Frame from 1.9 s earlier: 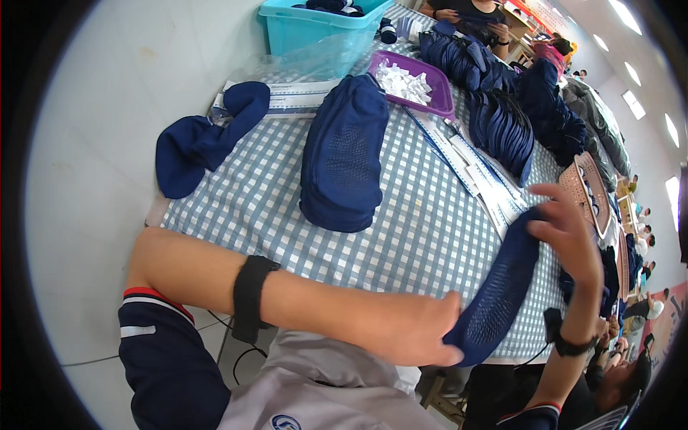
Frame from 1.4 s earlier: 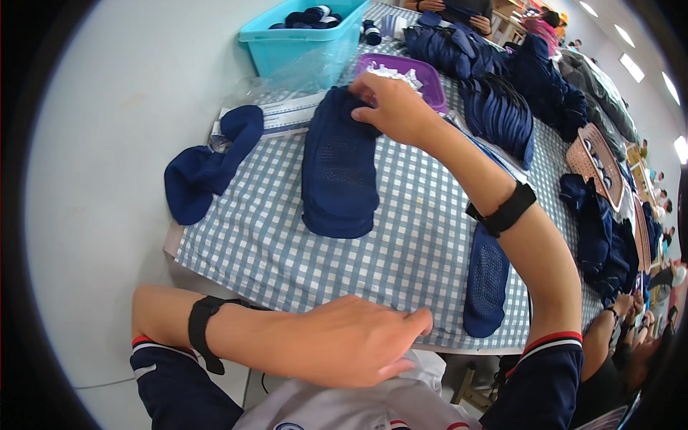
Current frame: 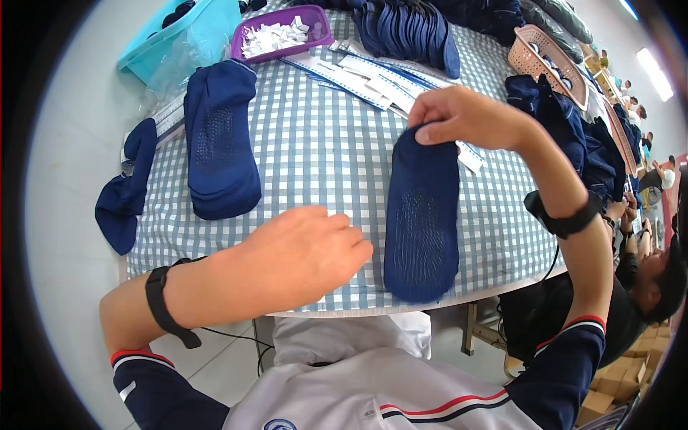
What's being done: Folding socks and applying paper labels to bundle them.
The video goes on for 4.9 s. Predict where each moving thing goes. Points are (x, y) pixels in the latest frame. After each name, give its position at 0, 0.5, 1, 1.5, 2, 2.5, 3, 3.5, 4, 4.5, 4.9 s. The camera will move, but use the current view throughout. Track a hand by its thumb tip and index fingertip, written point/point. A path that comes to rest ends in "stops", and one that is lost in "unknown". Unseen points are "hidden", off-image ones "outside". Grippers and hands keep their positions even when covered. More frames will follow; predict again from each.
navy sock with grip dots: (423, 213) (426, 194) (424, 197) (428, 195) (426, 234) (513, 202) (502, 183) (514, 185) stops
navy satin eye mask with black straps: hidden hidden hidden hidden hidden hidden hidden (453, 49) (488, 147) (382, 215) (383, 211)
left hand: (347, 270)/(347, 263) (384, 289)/(394, 278) (381, 281)/(392, 274) (371, 299)/(430, 239) (375, 291)/(399, 250) (415, 312)/(486, 220) (374, 342)/(459, 285) (405, 312)/(458, 241) (370, 125)/(395, 73) (362, 179)/(410, 172) (349, 212)/(400, 181)
right hand: (420, 131)/(415, 122) (422, 123)/(416, 118) (414, 126)/(408, 116) (442, 156)/(440, 127) (434, 278)/(430, 265) (542, 199)/(520, 161) (497, 198)/(511, 156) (448, 59)/(459, 43) (523, 64)/(503, 40) (426, 216)/(412, 216) (380, 213)/(351, 225)

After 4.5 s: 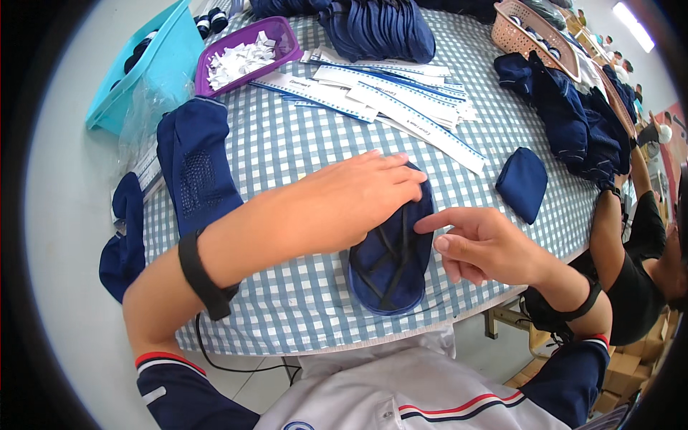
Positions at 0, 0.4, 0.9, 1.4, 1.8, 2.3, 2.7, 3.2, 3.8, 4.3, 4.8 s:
navy sock with grip dots: (521, 184) (521, 184) (521, 184) (521, 184) (521, 184) (521, 184) (501, 177) (505, 177) (415, 233) (409, 221) (382, 184)
navy satin eye mask with black straps: (391, 242) (392, 238) (396, 257) (414, 257) (412, 258) (394, 241) (398, 230) (395, 227) (414, 292) (416, 291) (390, 262)
left hand: (365, 206)/(415, 192) (356, 241)/(405, 202) (370, 257)/(409, 202) (406, 285)/(414, 188) (387, 275)/(407, 180) (377, 331)/(410, 276) (367, 337)/(394, 261) (372, 339)/(394, 261) (382, 331)/(409, 273) (385, 339)/(427, 270) (363, 346)/(391, 277)
right hand: (437, 238)/(423, 235) (389, 245)/(361, 257) (390, 409)/(355, 366) (416, 407)/(387, 368) (409, 239)/(426, 248) (406, 228)/(427, 225) (500, 167)/(507, 141) (513, 171)/(522, 149) (414, 192)/(406, 179) (403, 183)/(397, 173) (357, 260)/(325, 230)

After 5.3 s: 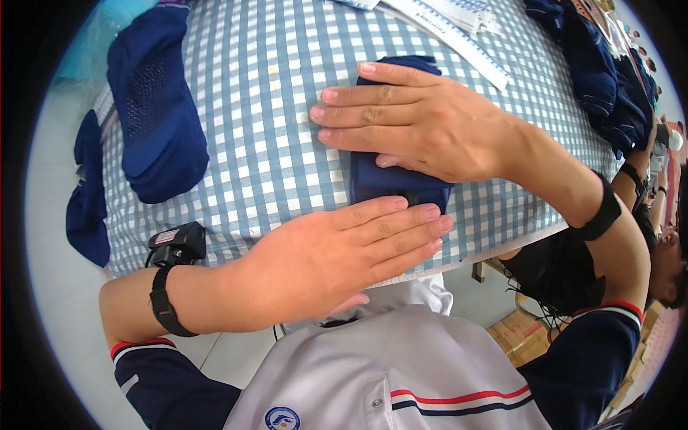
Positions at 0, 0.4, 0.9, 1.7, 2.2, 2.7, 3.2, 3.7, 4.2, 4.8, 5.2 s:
navy sock with grip dots: (398, 134) (400, 125) (411, 124) stops
navy satin eye mask with black straps: (409, 196) (404, 207) (404, 194) (398, 210) stops
left hand: (360, 303)/(433, 246) (369, 280)/(426, 256) (336, 293)/(419, 243) (351, 306)/(395, 209) (343, 310)/(398, 216) (381, 204)/(448, 98) (385, 197)/(454, 108) (366, 189)/(441, 111) (405, 305)/(421, 288) (421, 254)/(431, 233) (446, 310)/(469, 295)
right hand: (373, 164)/(333, 137) (376, 176)/(324, 135) (366, 161)/(318, 124) (338, 146)/(291, 115) (342, 150)/(292, 119) (349, 156)/(331, 121) (347, 145)/(332, 110) (351, 143)/(320, 102) (339, 140)/(296, 95) (348, 159)/(305, 109) (355, 154)/(311, 104)

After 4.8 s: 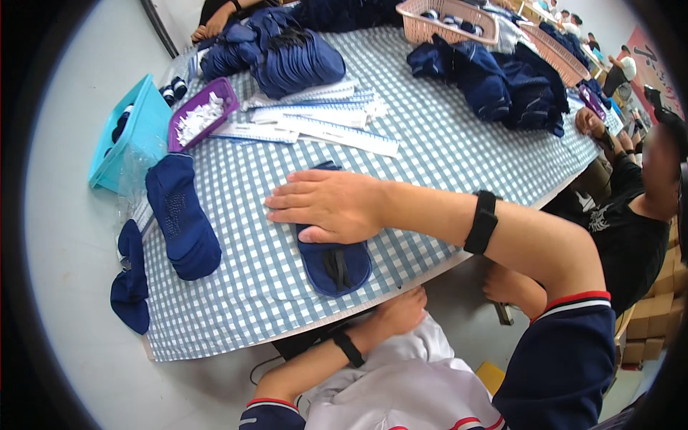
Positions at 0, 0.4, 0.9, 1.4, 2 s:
left hand: (421, 312)/(425, 292) (458, 352)/(476, 331) (396, 353)/(411, 330) (348, 355)/(345, 327) (345, 350)/(338, 329)

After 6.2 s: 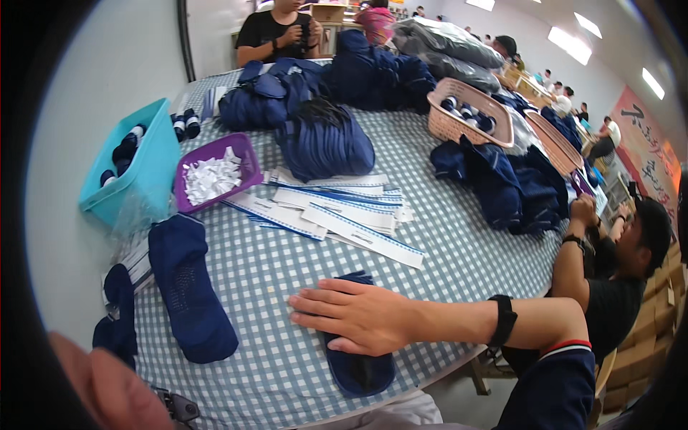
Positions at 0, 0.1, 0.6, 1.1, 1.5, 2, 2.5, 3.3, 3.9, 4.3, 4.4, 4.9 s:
navy sock with grip dots: (355, 316) (355, 316) (355, 316) (339, 300) (344, 301) (332, 312) (343, 318) (339, 335) (365, 330) (366, 348) (369, 351) (364, 353)
navy satin eye mask with black straps: (361, 368) (361, 368) (361, 368) (367, 364) (365, 359) (375, 374) (366, 365) (377, 377) (365, 360) (362, 363) (365, 365) (377, 352)
right hand: (329, 344)/(296, 314) (329, 347)/(295, 317) (339, 332)/(297, 299) (340, 294)/(327, 270) (354, 287)/(349, 278) (373, 319)/(350, 300) (356, 296)/(356, 285) (359, 328)/(351, 325) (379, 335)/(370, 332) (373, 332)/(362, 325) (373, 339)/(365, 329) (369, 351)/(365, 339)

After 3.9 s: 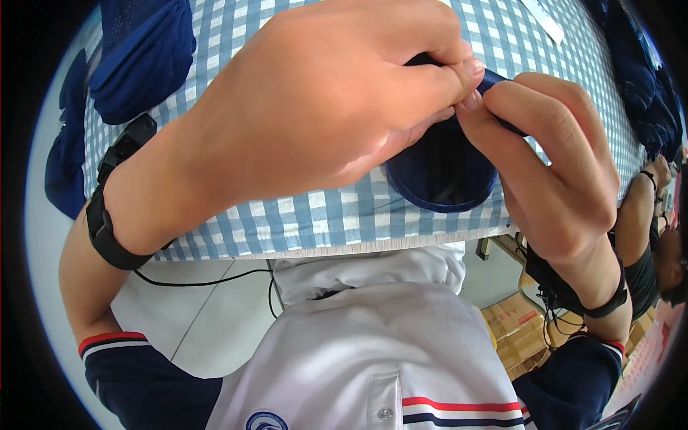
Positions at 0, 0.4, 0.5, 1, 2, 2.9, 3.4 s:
navy sock with grip dots: (484, 88) (487, 128) (494, 139) (501, 136) hidden hidden hidden
navy satin eye mask with black straps: (441, 161) (441, 166) (447, 172) (490, 151) (498, 161) (484, 210) (469, 170)
left hand: (442, 104)/(477, 78) (394, 119)/(458, 102) (397, 117)/(459, 102) (394, 197)/(456, 162) (453, 126)/(463, 110) (426, 184)/(493, 138) (457, 216)/(423, 94)
right hand: (478, 121)/(483, 100) (482, 106)/(461, 83) (481, 121)/(469, 92) (480, 141)/(483, 108) (485, 138)/(476, 97) (465, 193)/(463, 170) unknown

